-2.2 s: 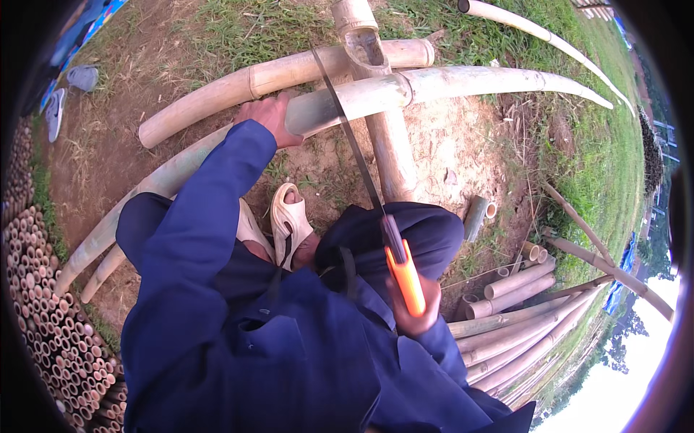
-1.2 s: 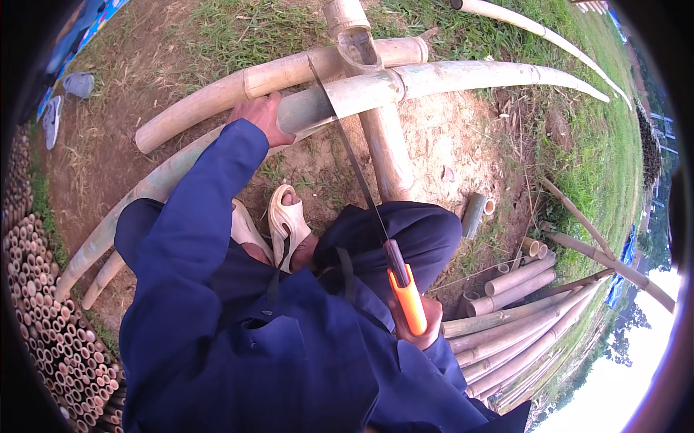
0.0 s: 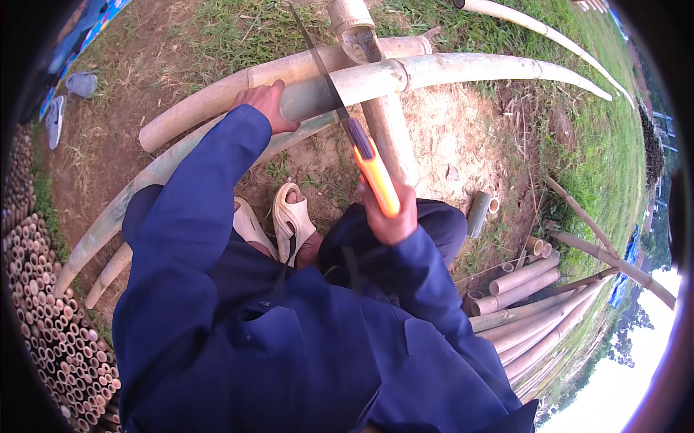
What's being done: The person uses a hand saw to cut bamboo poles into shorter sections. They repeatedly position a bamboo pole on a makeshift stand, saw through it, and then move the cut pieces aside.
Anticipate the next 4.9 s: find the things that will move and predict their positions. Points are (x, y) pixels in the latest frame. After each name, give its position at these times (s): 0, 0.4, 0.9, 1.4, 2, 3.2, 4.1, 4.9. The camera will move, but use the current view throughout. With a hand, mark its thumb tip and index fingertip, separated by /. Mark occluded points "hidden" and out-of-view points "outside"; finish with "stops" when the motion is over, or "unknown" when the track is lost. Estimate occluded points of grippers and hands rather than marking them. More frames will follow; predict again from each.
hand saw with orange handle: (349, 122) (374, 191) (339, 106) (360, 152) (385, 205) (373, 213) (384, 208) (344, 108)
right hand: (362, 187)/(368, 192) (379, 252)/(381, 236) (341, 163)/(346, 163) (364, 217)/(368, 216) (391, 273)/(397, 250) (373, 259)/(378, 247) (388, 272)/(391, 252) (349, 164)/(357, 168)

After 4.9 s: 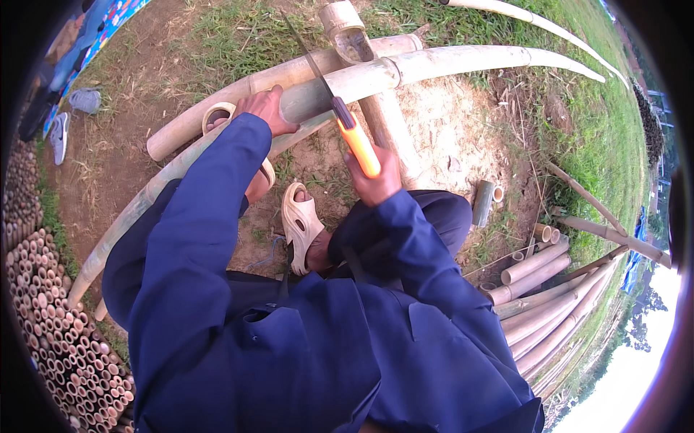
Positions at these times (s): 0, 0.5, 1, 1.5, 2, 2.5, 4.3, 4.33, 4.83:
hand saw with orange handle: (337, 105) (337, 109) (352, 139) (357, 155) (365, 178) (382, 213) (328, 110) (324, 103) (326, 96)
right hand: (347, 157)/(356, 161) (350, 162)/(357, 166) (367, 194)/(370, 191) (369, 208)/(371, 203) (378, 232)/(378, 219) (394, 261)/(396, 244) (340, 160)/(345, 161) (339, 160)/(343, 161) (339, 154)/(346, 159)

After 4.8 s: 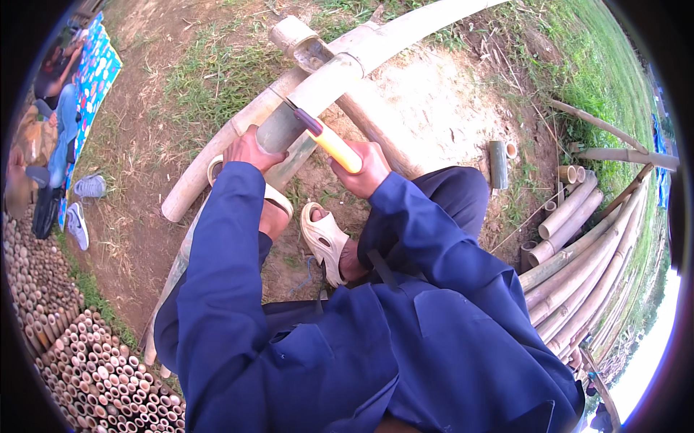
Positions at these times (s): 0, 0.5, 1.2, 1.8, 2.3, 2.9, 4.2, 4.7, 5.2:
hand saw with orange handle: (304, 117) (309, 128) (351, 165) (332, 147) (358, 159) (534, 207) (497, 205) (509, 200) (509, 200)
long pale bamboo pole: (371, 50) (370, 48) (366, 51) (363, 44) (400, 15) stops
greenish bamboo section: hidden hidden hidden (188, 250) (190, 256) (171, 244) (220, 226) stops
left hand: (281, 156)/(255, 134) (282, 159)/(255, 133) (281, 163)/(253, 139) (281, 162)/(254, 138) (278, 168)/(251, 144) (255, 147)/(227, 125) (203, 174)/(194, 165) (186, 246)/(180, 246) (202, 230)/(200, 233)
right hand: (336, 168)/(344, 170) (345, 182)/(351, 180) (377, 209)/(380, 208) (364, 193)/(370, 190) (388, 205)/(390, 200) (517, 239)/(518, 233) (473, 245)/(479, 240) (394, 137)/(390, 128) (295, 106)/(309, 97)

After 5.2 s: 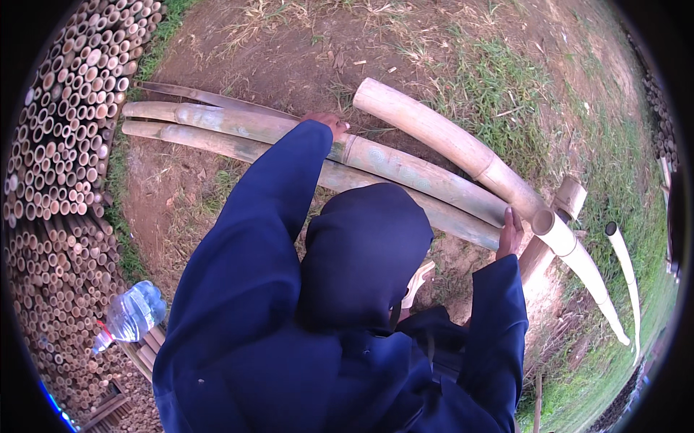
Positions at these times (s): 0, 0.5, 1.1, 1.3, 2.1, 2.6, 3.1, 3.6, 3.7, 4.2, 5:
long pale bamboo pole: (586, 271) (586, 271) (586, 271) (586, 271) (586, 271) (591, 274) (589, 274) (581, 269) (569, 256) (529, 230) (525, 260)
thin bamboo measuring stick: (276, 114) (339, 139) (367, 151) (343, 168) (438, 273) (457, 283) (461, 277) (439, 269) (427, 266) (414, 273) (423, 286)
left hand: (345, 126)/(335, 121) (328, 142)/(332, 140) (322, 135)/(322, 127) (328, 159)/(330, 153) (373, 115)/(379, 92) (551, 207)/(558, 177) (525, 217)/(545, 192) (433, 158)/(466, 130) (361, 115)/(394, 89) (234, 102)/(256, 57) (512, 187)/(510, 176)
right hand: (510, 208)/(512, 210) (510, 222)/(511, 224) (479, 249)/(492, 238) (484, 257)/(496, 241) (492, 289)/(504, 282) (474, 294)/(502, 278) (484, 284)/(499, 265) (484, 282)/(499, 268) (485, 281)/(501, 269) (482, 293)/(498, 284) (482, 298)/(487, 294)

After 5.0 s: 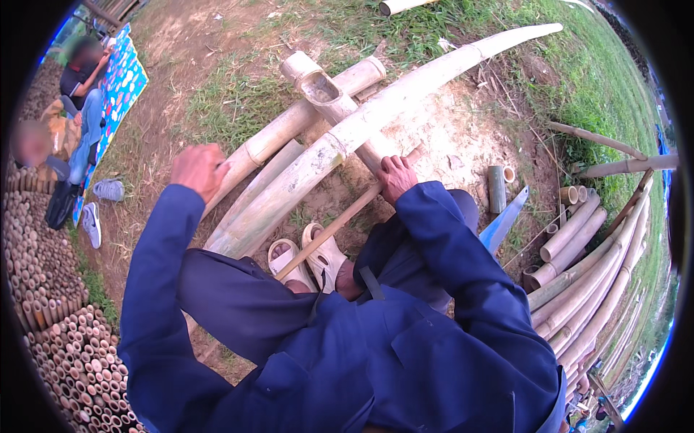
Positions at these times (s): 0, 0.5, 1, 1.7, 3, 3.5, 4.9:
long pale bamboo pole: (358, 128) (362, 117) (391, 97) (298, 145) (312, 160) (320, 165) (275, 194)
thin bamboo measuring stick: (309, 248) (313, 244) (341, 218) (299, 260) (309, 261) (288, 246) (210, 242)
left hand: (223, 163)/(219, 162) (332, 141)/(317, 126) (380, 127)/(357, 99) (308, 152)/(293, 126) (187, 271)/(175, 258) (197, 265)/(190, 259) (206, 257)/(188, 254)
right hand: (384, 184)/(381, 177) (381, 186)/(377, 179) (371, 186)/(371, 183) (385, 181)/(382, 179) (385, 198)/(382, 188) (360, 173)/(348, 164) (356, 155)/(357, 152)

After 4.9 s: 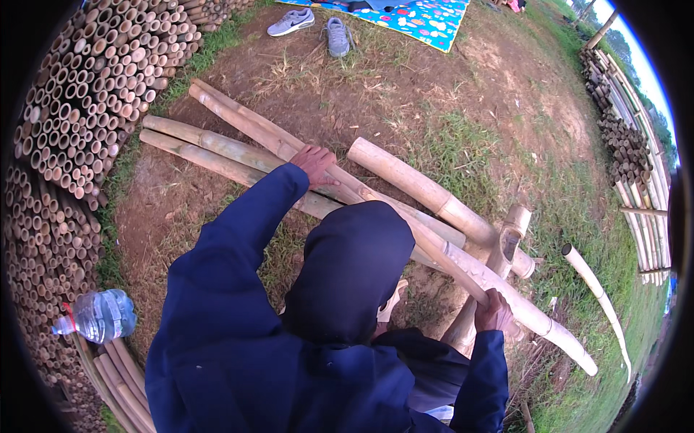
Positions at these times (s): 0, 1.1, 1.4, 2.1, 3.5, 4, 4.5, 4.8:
long pale bamboo pole: (418, 236) (422, 240) (430, 238) (478, 279) (379, 208) (378, 205) (373, 202) (373, 202)
thin bamboo measuring stick: (363, 192) (362, 196) (371, 199) (401, 223) (322, 179) (325, 172) (325, 166) (320, 165)
left hand: (339, 186)/(330, 161) (341, 199)/(338, 172) (341, 198)/(341, 177) (334, 190)/(335, 168) (271, 181)/(286, 157) (278, 174)/(290, 143) (278, 158)/(282, 141) (279, 159)/(285, 141)
right hand: (481, 297)/(485, 297) (483, 304)/(493, 287) (474, 304)/(485, 287) (470, 291)/(482, 273) (434, 260)/(434, 225) (430, 249)/(433, 217) (432, 241)/(433, 215) (436, 245)/(436, 218)

